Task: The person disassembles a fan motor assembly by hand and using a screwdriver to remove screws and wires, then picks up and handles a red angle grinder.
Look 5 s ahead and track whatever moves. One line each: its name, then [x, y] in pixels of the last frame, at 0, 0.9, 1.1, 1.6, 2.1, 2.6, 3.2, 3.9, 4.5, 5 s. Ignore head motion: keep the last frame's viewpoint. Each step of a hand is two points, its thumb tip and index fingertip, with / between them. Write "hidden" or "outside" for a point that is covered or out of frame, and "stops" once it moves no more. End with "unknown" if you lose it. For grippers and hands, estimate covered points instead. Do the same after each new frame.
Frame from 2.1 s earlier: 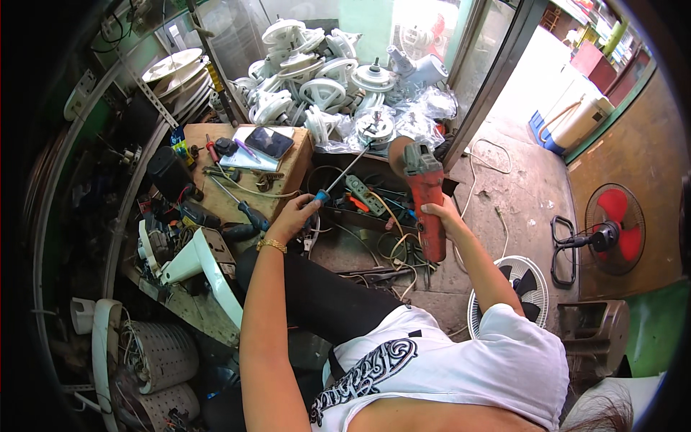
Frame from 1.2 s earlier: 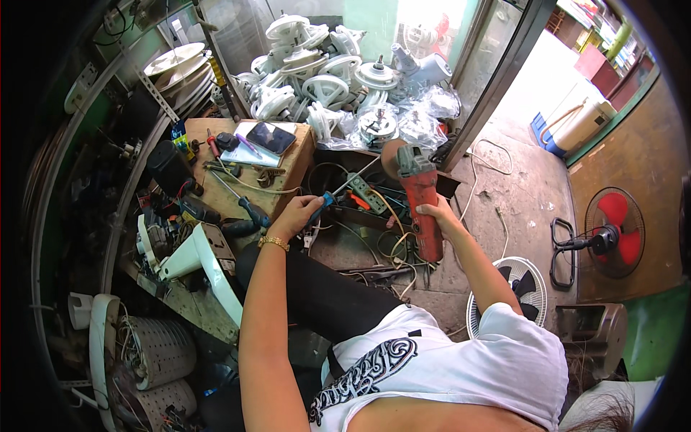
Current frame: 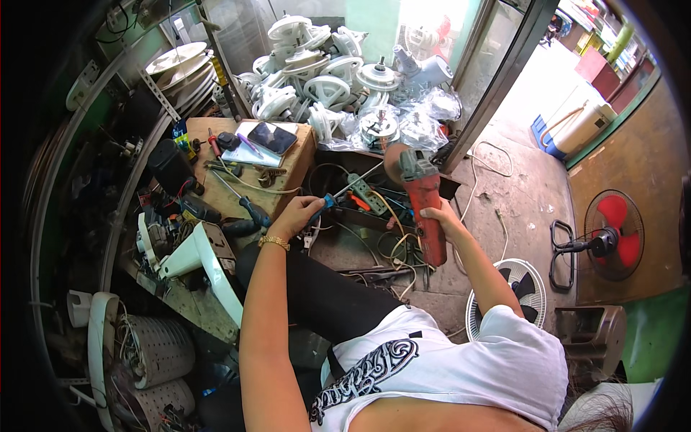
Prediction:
left hand: [324, 202]/[326, 210] [324, 205]/[324, 210] [324, 206]/[324, 211] [325, 206]/[325, 211] [325, 207]/[324, 211] [323, 205]/[323, 210] [322, 202]/[322, 210] [318, 206]/[314, 195] [319, 208]/[320, 190] [320, 207]/[322, 188]

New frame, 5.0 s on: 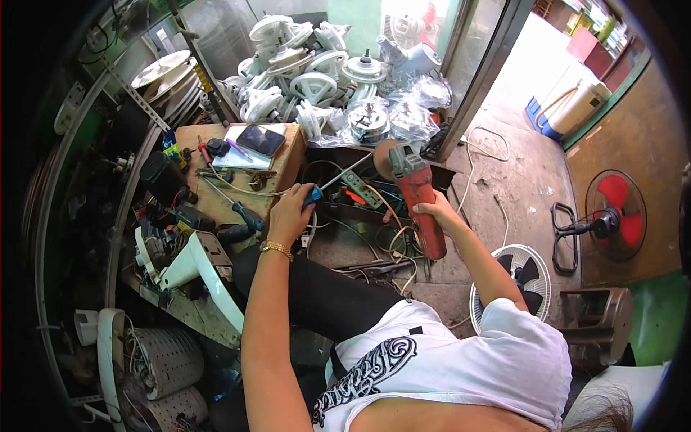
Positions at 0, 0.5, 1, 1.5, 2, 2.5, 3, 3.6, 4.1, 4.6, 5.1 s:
red angle grinder: [418, 190] [416, 188] [417, 189] [417, 188] [415, 187] [408, 183] [417, 183] [385, 160] [384, 162] [377, 164] [353, 183]
screwdriver with bright blue handle: [322, 189] [321, 187] [321, 186] [320, 187] [320, 186] [320, 188] [310, 183] [361, 211] [364, 205] [356, 232] [367, 265]
left hand: [312, 207]/[312, 188] [312, 205]/[312, 186] [311, 205]/[312, 186] [311, 204]/[310, 185] [311, 204]/[309, 185] [311, 205]/[311, 186] [319, 206]/[309, 181] [391, 247]/[375, 231] [400, 240]/[381, 226] [377, 241]/[365, 239] [386, 237]/[360, 201]
right hand: [414, 209]/[412, 194] [414, 208]/[411, 193] [414, 207]/[411, 193] [414, 206]/[410, 192] [411, 204]/[409, 190] [405, 201]/[402, 189] [413, 196]/[411, 186] [378, 173]/[378, 167] [397, 172]/[378, 169] [365, 199]/[383, 158] [354, 203]/[362, 179]

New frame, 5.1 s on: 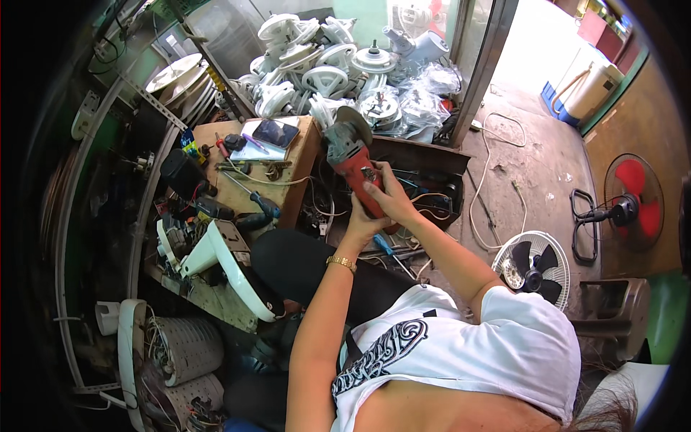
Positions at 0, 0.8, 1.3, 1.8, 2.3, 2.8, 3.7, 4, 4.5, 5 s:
red angle grinder: [358, 171] [327, 182] [353, 188] [504, 173] [474, 161] [461, 156] [466, 155] [461, 157] [460, 157] [461, 167]
left hand: [393, 221]/[368, 187] [369, 210]/[337, 193] [390, 223]/[367, 195] [436, 233]/[421, 188] [383, 257]/[377, 232] [373, 250]/[363, 234] [372, 250]/[361, 236] [369, 253]/[359, 238] [370, 250]/[359, 237] [367, 254]/[353, 235]
right hand: [360, 189]/[367, 167] [359, 183]/[365, 184] [378, 212]/[368, 192] [496, 202]/[497, 191] [467, 183]/[484, 169] [454, 183]/[467, 167] [455, 181]/[471, 166] [454, 183]/[468, 167] [452, 184]/[466, 167] [461, 197]/[464, 193]

